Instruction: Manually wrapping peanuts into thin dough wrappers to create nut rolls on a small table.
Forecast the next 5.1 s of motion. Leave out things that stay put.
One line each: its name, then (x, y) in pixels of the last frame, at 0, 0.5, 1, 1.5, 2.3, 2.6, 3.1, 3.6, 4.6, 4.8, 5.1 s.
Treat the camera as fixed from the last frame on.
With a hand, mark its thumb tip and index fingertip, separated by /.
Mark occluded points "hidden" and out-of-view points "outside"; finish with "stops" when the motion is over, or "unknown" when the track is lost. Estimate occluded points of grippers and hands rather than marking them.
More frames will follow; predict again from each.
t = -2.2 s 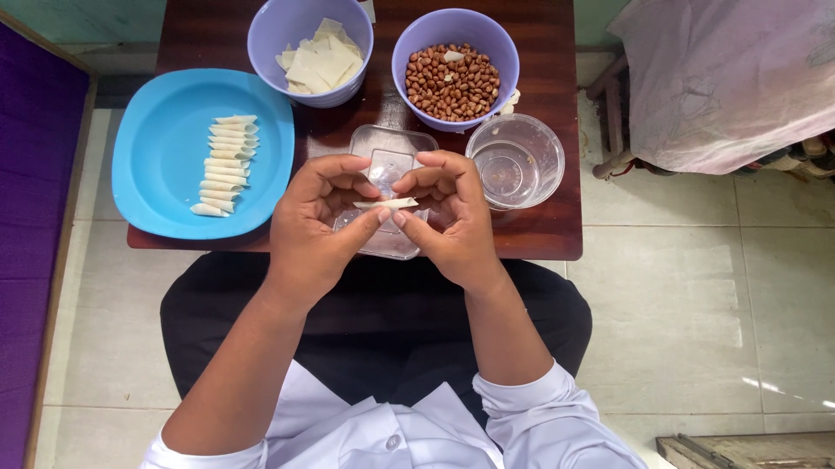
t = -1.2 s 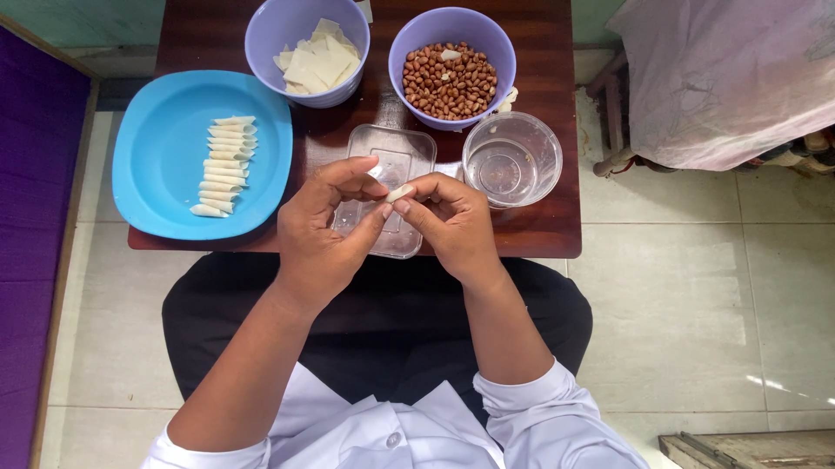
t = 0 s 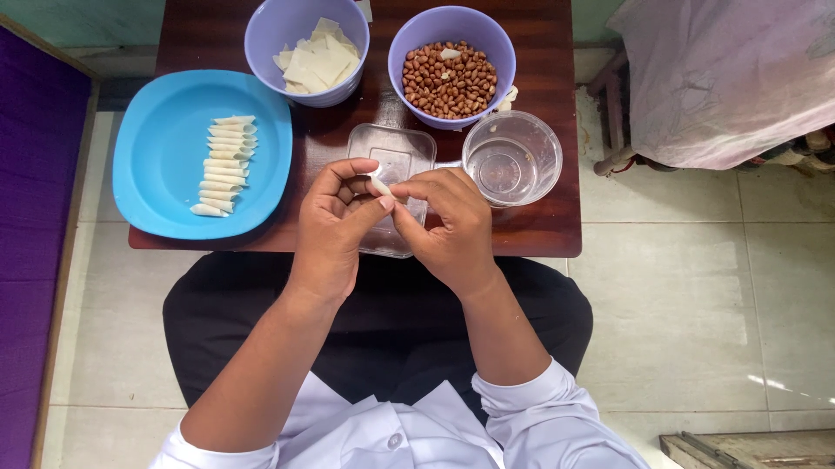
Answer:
rolled dough nut roll: (381, 186) (349, 203) (217, 121) (230, 105) (247, 119) (248, 120) (236, 118) stops
left hand: (393, 199)/(374, 162) (328, 221)/(319, 175) (156, 153)/(139, 120) (193, 135)/(197, 107) (209, 130)/(220, 118) (211, 131)/(225, 121) (194, 135)/(214, 113) (215, 169)/(221, 133) (224, 175)/(226, 130) (221, 173)/(225, 130) (203, 185)/(206, 141)
right hand: (388, 197)/(389, 191) (355, 210)/(355, 207) (219, 115)/(226, 123) (240, 94)/(242, 97) (254, 117)/(242, 106) (250, 115)/(238, 104) (243, 114)/(238, 106) (221, 198)/(215, 125) (220, 199)/(227, 127) (220, 197)/(227, 126) (224, 211)/(238, 138)

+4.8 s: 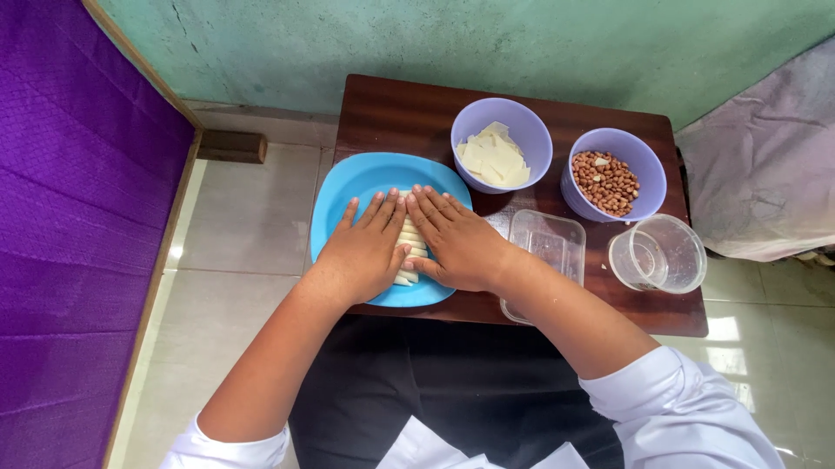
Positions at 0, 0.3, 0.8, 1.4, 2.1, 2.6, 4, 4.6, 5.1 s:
thin dough wrapper: hidden hidden hidden hidden hidden hidden hidden (514, 158) (528, 186)
left hand: (407, 245)/(403, 205) (400, 256)/(393, 215) (395, 269)/(388, 226) (458, 388)/(448, 326) (491, 419)/(500, 366) (485, 275)/(501, 250) (466, 152)/(468, 155) (498, 162)/(502, 159) (523, 184)/(535, 184)
right hand: (403, 267)/(409, 202) (415, 281)/(423, 214) (418, 292)/(424, 231) (471, 394)/(475, 336) outside (571, 313)/(568, 286) (510, 165)/(507, 160) (526, 169)/(522, 140) (525, 187)/(526, 153)

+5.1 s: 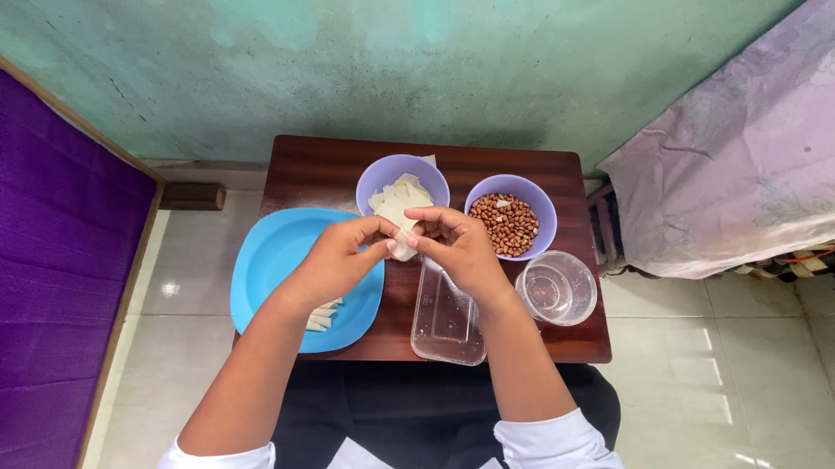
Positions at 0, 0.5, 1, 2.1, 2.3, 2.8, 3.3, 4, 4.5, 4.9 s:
thin dough wrapper: (404, 244) (426, 280) (460, 312) (457, 321) stops
left hand: (392, 245)/(405, 243) (415, 275)/(429, 269) (449, 312)/(455, 313) (450, 319)/(451, 317) (452, 321)/(453, 317) (451, 320)/(455, 316) (452, 321)/(455, 313) (450, 323)/(454, 301) stops
right hand: (406, 243)/(407, 212) (423, 276)/(427, 249) (464, 313)/(461, 309) (462, 319)/(464, 314) (461, 322)/(463, 311) (462, 317)/(461, 307) (458, 322)/(461, 313) (458, 322)/(462, 303) (459, 321)/(461, 310) (460, 321)/(461, 311)

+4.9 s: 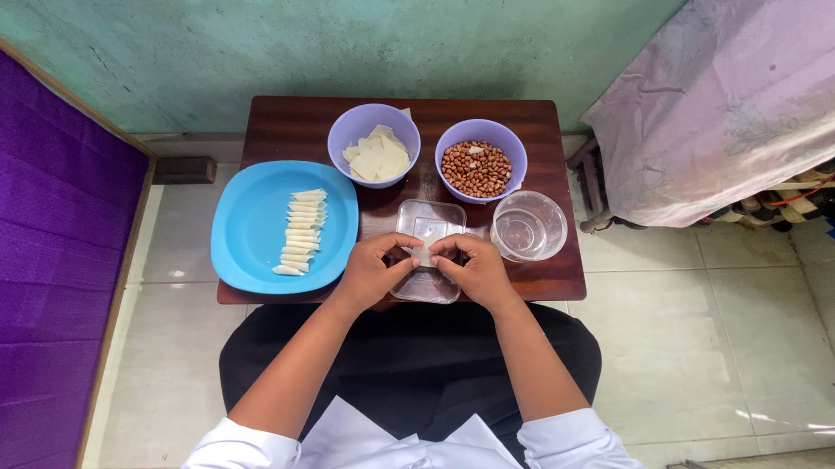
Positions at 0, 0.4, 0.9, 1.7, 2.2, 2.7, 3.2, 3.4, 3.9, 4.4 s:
left hand: (418, 262)/(421, 243) (419, 262)/(422, 238) (411, 262)/(424, 240) (407, 262)/(424, 241) (412, 264)/(425, 242) (411, 262)/(426, 242) (410, 256)/(423, 242) (428, 275)/(431, 273) (466, 185)/(471, 182) (465, 179)/(466, 175)
right hand: (430, 261)/(430, 252) (429, 263)/(427, 253) (431, 262)/(429, 251) (428, 268)/(425, 255) (428, 268)/(425, 257) (429, 269)/(425, 256) (434, 258)/(432, 251) (443, 256)/(439, 253) (502, 173)/(499, 176) (487, 177)/(486, 175)

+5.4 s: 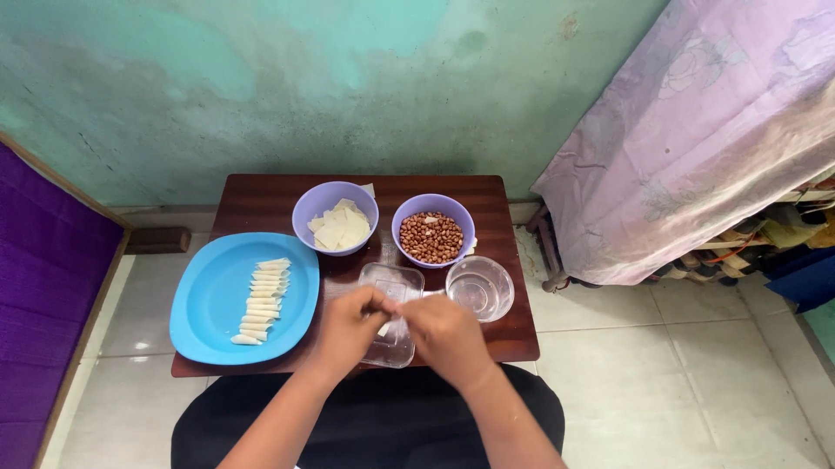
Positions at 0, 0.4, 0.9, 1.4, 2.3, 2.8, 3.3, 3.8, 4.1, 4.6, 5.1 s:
thin dough wrapper: (384, 328) (384, 328) (384, 328) (384, 302) (378, 317) (380, 318) (382, 315) (377, 321) stops
left hand: (394, 314)/(397, 309) (385, 333)/(384, 323) (391, 334)/(385, 308) (383, 324)/(382, 315) (371, 308)/(373, 310) (374, 307)/(377, 307) (378, 319)/(371, 299) (376, 317)/(370, 294) (376, 319)/(371, 296) stops
right hand: (412, 316)/(397, 315) (391, 331)/(385, 329) (391, 311)/(389, 307) (391, 310)/(392, 309) (386, 318)/(387, 317) (389, 316)/(391, 315) (389, 314)/(391, 312) (386, 320)/(385, 322) (383, 323)/(382, 324) (383, 321)/(380, 321) (382, 319)/(379, 318)

